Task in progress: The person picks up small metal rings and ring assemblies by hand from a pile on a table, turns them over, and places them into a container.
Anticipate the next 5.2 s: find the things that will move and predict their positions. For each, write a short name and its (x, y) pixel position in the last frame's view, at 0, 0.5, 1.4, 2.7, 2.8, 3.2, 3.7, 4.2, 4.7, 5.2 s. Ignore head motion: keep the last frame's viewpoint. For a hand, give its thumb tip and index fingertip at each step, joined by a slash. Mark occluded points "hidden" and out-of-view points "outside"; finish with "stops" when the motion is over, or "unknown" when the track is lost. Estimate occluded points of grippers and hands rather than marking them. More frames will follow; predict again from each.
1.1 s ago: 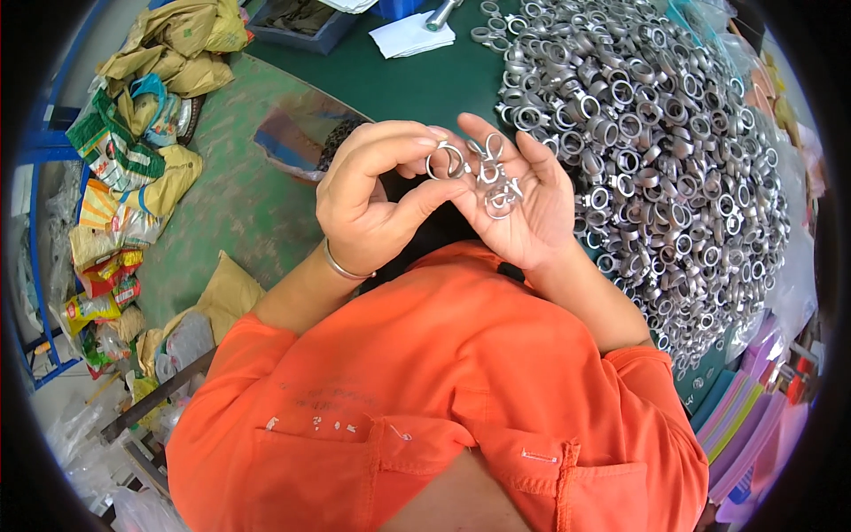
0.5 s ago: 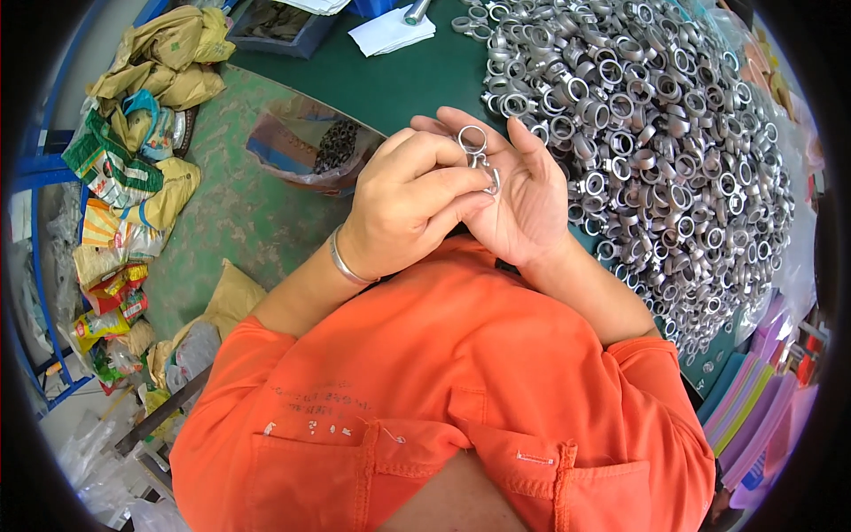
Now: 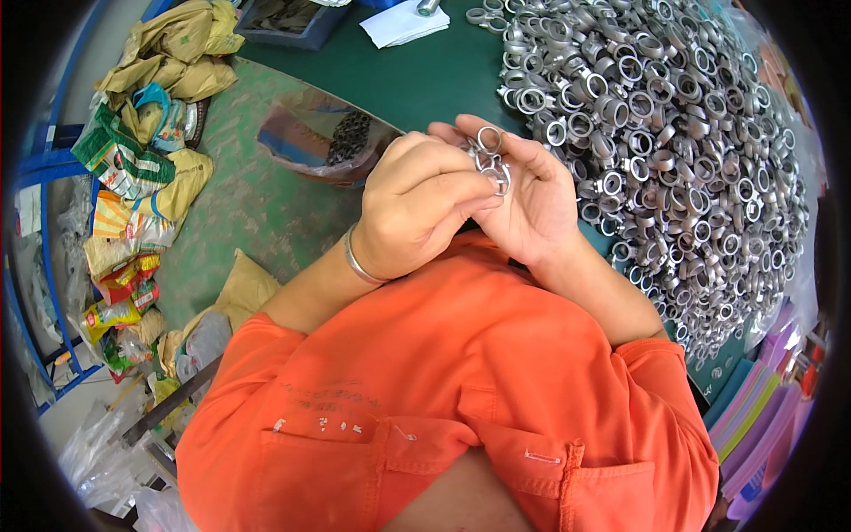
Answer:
bunch of small metal rings: (489, 160) (480, 154) (465, 161) (473, 141) (472, 142) (483, 147) (472, 131) (470, 142) (467, 151) (471, 157)
left hand: (480, 194)/(486, 182) (464, 152)/(459, 144) (458, 153)/(437, 112) (460, 168)/(463, 145) (459, 167)/(462, 145) (455, 167)/(458, 147) (427, 140)/(444, 130) (441, 138)/(444, 134) (451, 139)/(449, 143) (454, 140)/(451, 142)
right hand: (513, 127)/(462, 121) (486, 150)/(474, 132) (486, 135)/(466, 138) (511, 112)/(490, 116) (512, 113)/(487, 113) (525, 109)/(486, 105) (513, 125)/(482, 93) (517, 127)/(482, 100) (500, 139)/(467, 126) (501, 136)/(466, 144)

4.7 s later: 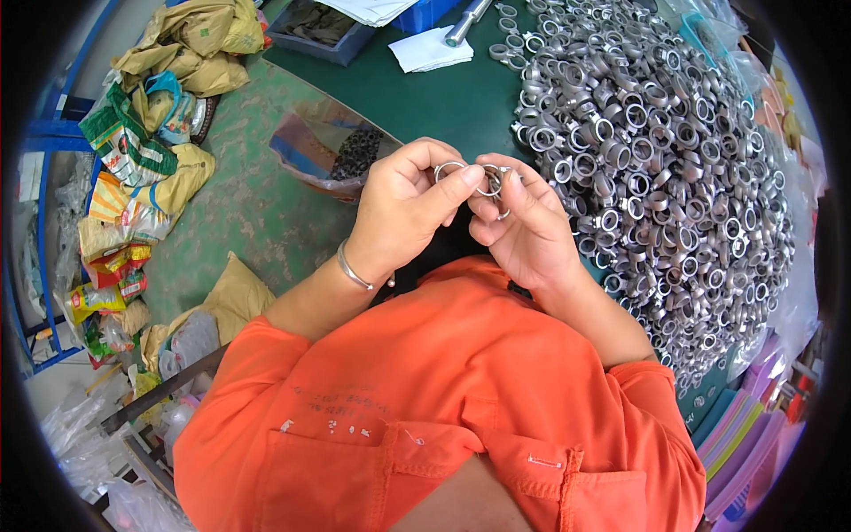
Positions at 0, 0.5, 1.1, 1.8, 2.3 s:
bunch of small metal rings: (485, 182) (488, 188) (485, 192) (490, 182) (647, 221)
left hand: (472, 169)/(469, 173) (476, 171)/(472, 172) (466, 168)/(473, 156) (487, 184)/(499, 161) (482, 165)/(488, 153)
right hand: (516, 174)/(486, 159) (515, 170)/(484, 175) (514, 172)/(483, 181) (525, 147)/(481, 147) (681, 213)/(667, 190)

